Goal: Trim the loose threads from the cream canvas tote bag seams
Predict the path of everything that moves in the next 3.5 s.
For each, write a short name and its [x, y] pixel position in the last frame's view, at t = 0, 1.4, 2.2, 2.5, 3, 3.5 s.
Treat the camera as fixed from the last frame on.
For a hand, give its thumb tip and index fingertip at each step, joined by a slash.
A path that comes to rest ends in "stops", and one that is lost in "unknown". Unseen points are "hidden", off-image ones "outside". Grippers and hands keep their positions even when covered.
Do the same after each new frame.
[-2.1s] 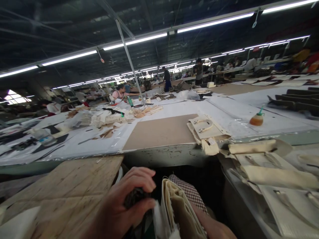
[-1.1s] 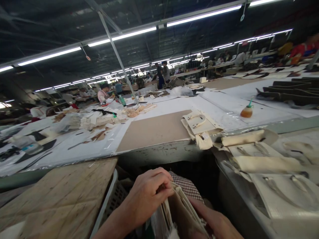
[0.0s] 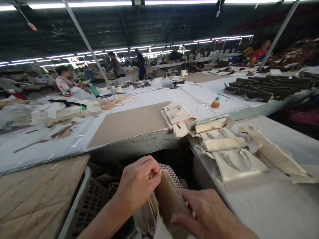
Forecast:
cream canvas tote bag: [165, 208] [156, 197] [152, 199] [152, 200] [156, 199] [157, 202]
left hand: [156, 170]/[154, 178] [153, 174]/[152, 180] [147, 183]/[151, 178] [144, 183]/[146, 182] [147, 184]/[147, 193] [148, 184]/[146, 197]
right hand: [179, 217]/[183, 213] [165, 182]/[164, 192] [161, 183]/[155, 192] [160, 185]/[152, 188] [163, 184]/[157, 191] [163, 182]/[159, 193]

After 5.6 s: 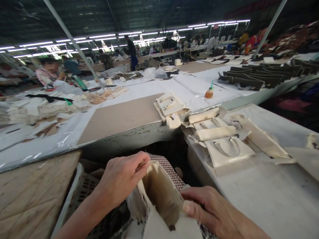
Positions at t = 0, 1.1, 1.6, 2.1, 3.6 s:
cream canvas tote bag: [160, 206] [154, 194] [143, 196] [139, 196] [140, 210]
left hand: [145, 163]/[144, 168] [145, 166]/[144, 175] [137, 175]/[141, 183] [138, 177]/[144, 183] [130, 218]/[129, 167]

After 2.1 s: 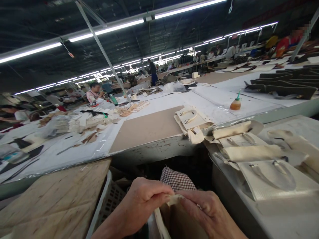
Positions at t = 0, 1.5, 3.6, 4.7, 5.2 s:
cream canvas tote bag: [171, 219] [173, 238] [153, 226] [149, 230] [152, 234]
left hand: [169, 196]/[175, 205] outside/[160, 184] unknown

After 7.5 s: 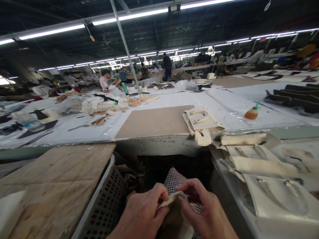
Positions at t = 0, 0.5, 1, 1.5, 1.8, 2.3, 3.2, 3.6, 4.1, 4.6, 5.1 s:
cream canvas tote bag: [174, 218] [181, 215] [181, 214] [181, 216] [181, 218] [182, 219] [183, 215] [182, 210] [179, 212] [181, 220] [175, 232]
left hand: [161, 208]/[165, 207] [166, 203]/[168, 207] [167, 205]/[170, 210] [168, 204]/[168, 207] [170, 202]/[170, 203] [170, 202]/[173, 203] [175, 199]/[176, 201] [174, 191]/[176, 198] [180, 192]/[184, 195] [179, 193]/[178, 204] [161, 211]/[165, 214]
right hand: [181, 197]/[180, 194] [193, 197]/[187, 197] [194, 193]/[188, 195] [192, 195]/[189, 200] [194, 203]/[193, 208] [199, 206]/[198, 212] [190, 192]/[193, 200] [188, 193]/[190, 186] [187, 198]/[181, 193] [186, 201]/[176, 194] [182, 206]/[175, 203]

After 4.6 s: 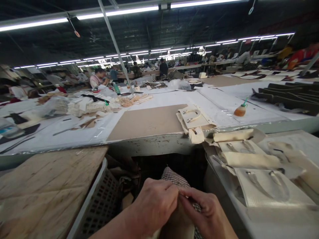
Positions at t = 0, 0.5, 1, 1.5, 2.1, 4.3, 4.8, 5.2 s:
cream canvas tote bag: [176, 220] [171, 234] [169, 220] [171, 216] [173, 223] [164, 215] [164, 217] [168, 205]
left hand: [174, 194]/[173, 205] [157, 213]/[160, 216] [146, 222]/outside [149, 217]/[146, 235] [159, 211]/[155, 227] [161, 209]/[162, 214] [157, 209]/[159, 214] [155, 227]/[157, 214]
right hand: [181, 200]/[171, 195] [177, 206]/[170, 204] [179, 199]/[171, 195] [181, 220]/[178, 198] [186, 204]/[181, 207] [176, 220]/[172, 218] [170, 199]/[172, 208] [174, 179]/[174, 186]

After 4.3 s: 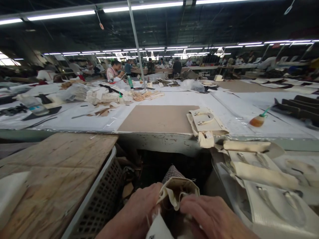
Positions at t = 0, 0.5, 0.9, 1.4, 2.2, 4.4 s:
cream canvas tote bag: [172, 210] [171, 212] [175, 201] [173, 202] [175, 217] [178, 206]
left hand: [169, 203]/[169, 208] [165, 202]/[165, 207] [162, 219]/[164, 207] [158, 222]/[163, 215] outside/[165, 209] unknown
right hand: [185, 217]/[180, 214] [178, 196]/[180, 204] [183, 178]/[183, 185] [179, 179]/[179, 188] [181, 180]/[183, 175] [179, 181]/[179, 188]

